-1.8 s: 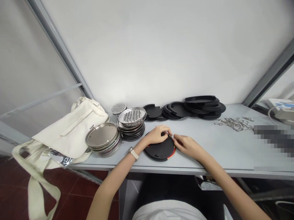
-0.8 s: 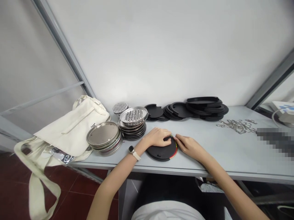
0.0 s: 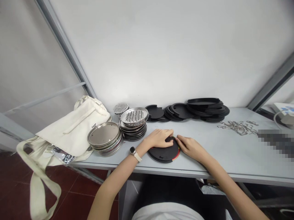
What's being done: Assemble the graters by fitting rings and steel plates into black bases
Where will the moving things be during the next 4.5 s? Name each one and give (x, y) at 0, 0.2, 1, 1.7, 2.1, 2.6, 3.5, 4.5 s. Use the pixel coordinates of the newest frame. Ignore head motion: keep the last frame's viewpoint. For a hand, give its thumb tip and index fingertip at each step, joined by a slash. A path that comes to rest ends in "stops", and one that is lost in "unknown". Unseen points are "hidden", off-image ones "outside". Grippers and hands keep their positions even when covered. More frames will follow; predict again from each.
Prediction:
left hand: (172, 141)/(171, 138) (173, 141)/(172, 136) (173, 141)/(171, 137) (173, 140)/(175, 133) (173, 141)/(172, 137) stops

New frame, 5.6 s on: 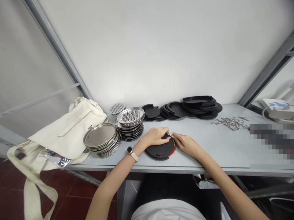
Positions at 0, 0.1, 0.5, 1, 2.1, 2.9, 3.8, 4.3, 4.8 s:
left hand: (170, 138)/(167, 135) (170, 138)/(167, 135) (170, 138)/(166, 134) (170, 138)/(167, 136) (168, 133)/(168, 133) (165, 134)/(167, 135) (169, 138)/(163, 137) (167, 136)/(163, 137) (168, 139)/(164, 139)

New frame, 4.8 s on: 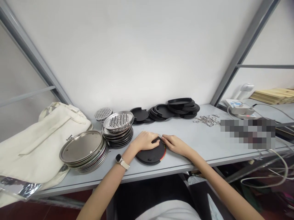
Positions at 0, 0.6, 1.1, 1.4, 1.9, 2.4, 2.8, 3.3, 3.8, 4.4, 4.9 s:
left hand: (159, 141)/(155, 141) (159, 141)/(155, 141) (159, 141)/(160, 136) (159, 141)/(159, 138) (159, 141)/(158, 138) (158, 136)/(158, 137) (157, 136)/(157, 137) (158, 137)/(159, 137) (159, 136)/(158, 138) stops

